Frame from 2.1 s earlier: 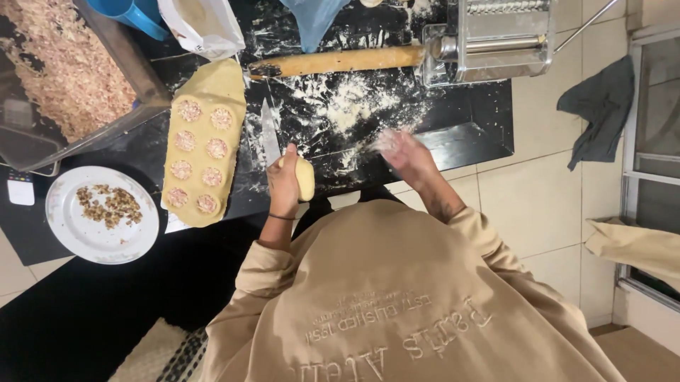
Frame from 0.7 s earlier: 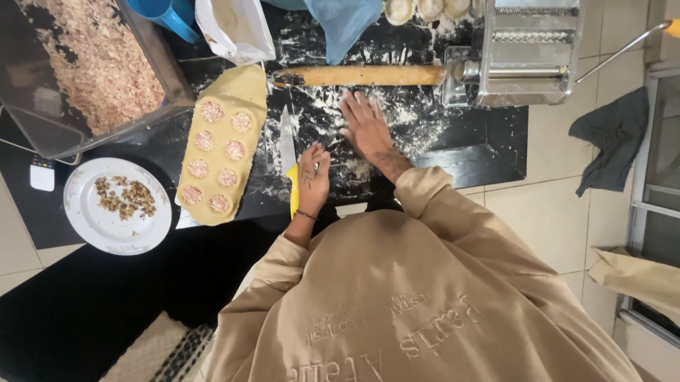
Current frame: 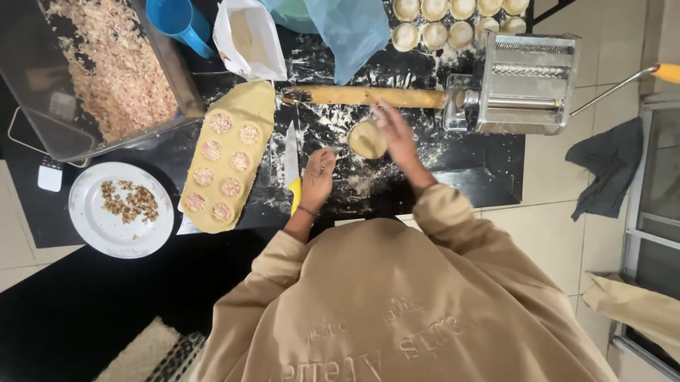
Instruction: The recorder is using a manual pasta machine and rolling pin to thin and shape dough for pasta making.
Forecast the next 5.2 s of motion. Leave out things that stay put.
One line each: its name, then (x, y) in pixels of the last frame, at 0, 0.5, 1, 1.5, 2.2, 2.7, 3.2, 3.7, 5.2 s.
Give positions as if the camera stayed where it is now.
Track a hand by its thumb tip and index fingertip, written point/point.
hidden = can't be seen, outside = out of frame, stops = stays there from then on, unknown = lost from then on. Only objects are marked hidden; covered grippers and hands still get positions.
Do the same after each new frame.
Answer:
piece of pale yellow dough: (367, 140) (372, 150) (390, 140) (401, 139) (398, 169) (403, 134) (391, 140) (386, 159) (381, 154)
wooden rolling pin: (364, 97) (364, 97) (364, 97) (364, 97) (364, 97) (364, 97) (372, 103) (400, 143) (393, 148)
left hand: (334, 157)/(331, 150) (376, 150)/(363, 133) (403, 152)/(390, 120) (416, 154)/(404, 121) (389, 153)/(383, 159) (420, 147)/(407, 132) (417, 153)/(404, 124) (374, 169)/(356, 151) (354, 90)/(345, 66)
right hand: (378, 121)/(382, 98) (428, 168)/(428, 155) (446, 174)/(446, 160) (472, 170)/(461, 164) (462, 172)/(457, 164) (449, 140)/(449, 130) (402, 118)/(409, 97) (437, 168)/(448, 148) (453, 127)/(476, 120)

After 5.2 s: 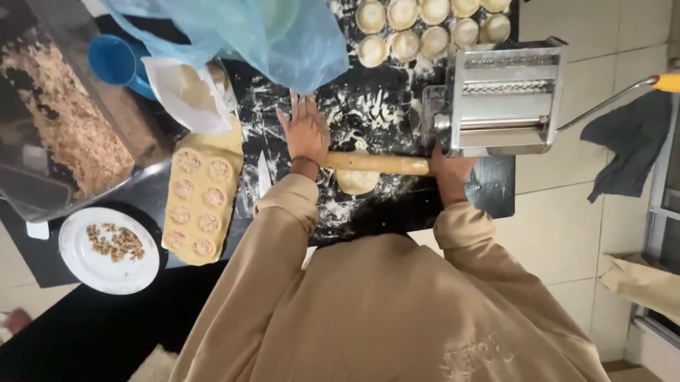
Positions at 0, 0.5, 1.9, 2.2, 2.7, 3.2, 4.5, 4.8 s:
piece of pale yellow dough: (357, 173) (351, 195) (348, 177) (348, 177) (359, 201) (363, 183) (361, 179) (369, 162)
wooden rolling pin: (372, 162) (364, 194) (365, 165) (364, 169) (376, 199) (380, 205) (381, 182) (386, 189)
left hand: (321, 110)/(309, 85) (321, 167)/(299, 140) (309, 118)/(300, 91) (316, 120)/(293, 97) (330, 177)/(309, 152) (330, 198)/(322, 173) (333, 159)/(318, 133) (339, 198)/(329, 172)
right hand: (437, 136)/(462, 126) (426, 185)/(445, 161) (434, 152)/(443, 138) (430, 152)/(441, 142) (432, 191)/(447, 168) (434, 209)/(450, 186) (442, 174)/(467, 152) (441, 197)/(460, 175)

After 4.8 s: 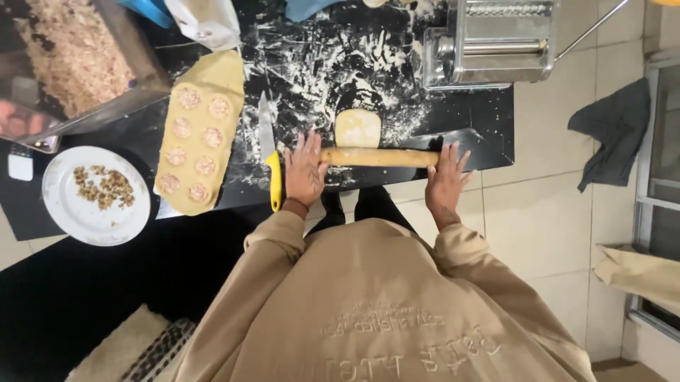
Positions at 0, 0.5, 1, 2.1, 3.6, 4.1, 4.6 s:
piece of pale yellow dough: (358, 129) (358, 129) (359, 155) (325, 129) (318, 134) (310, 141) (307, 125)
wooden rolling pin: (374, 158) (377, 171) (444, 147) (339, 141) (327, 157) (320, 157) (328, 131)
left hand: (327, 162)/(318, 135) (304, 132)/(302, 121) (363, 146)/(354, 135) (284, 106)/(287, 80) (279, 135)/(273, 108) (269, 128)/(268, 102) (281, 78)/(272, 37)
right hand: (428, 167)/(446, 145) (422, 182)/(429, 164) (471, 190)/(491, 177) (398, 150)/(405, 129) (375, 173)/(394, 149) (370, 173)/(378, 150) (394, 143)/(410, 124)

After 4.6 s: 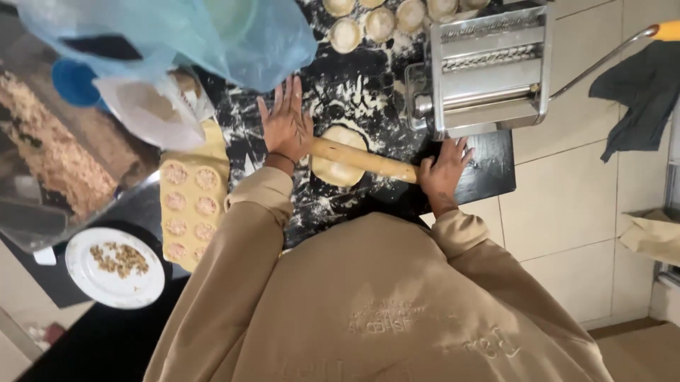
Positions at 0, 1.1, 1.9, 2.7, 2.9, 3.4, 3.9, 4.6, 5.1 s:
piece of pale yellow dough: (339, 155) (357, 151) (360, 166) (353, 149) (351, 147) (367, 148) (366, 151) (359, 163) (359, 165)
wooden rolling pin: (361, 159) (369, 175) (376, 183) (386, 146) (385, 135) (385, 153) (433, 129) (357, 182) (364, 172)
left hand: (309, 114)/(296, 75) (320, 168)/(307, 143) (323, 145)/(295, 135) (346, 92)/(346, 54) (351, 70)/(347, 29) (356, 113)/(332, 83) (375, 136)/(365, 111) (321, 165)/(312, 147) (340, 132)/(331, 101)
right hand: (430, 159)/(446, 137) (423, 187)/(441, 163) (434, 205)/(432, 191) (448, 160)/(458, 143) (456, 140)/(470, 130) (415, 186)/(433, 172) (450, 194)/(470, 186) (396, 209)/(410, 201) (430, 185)/(438, 171)

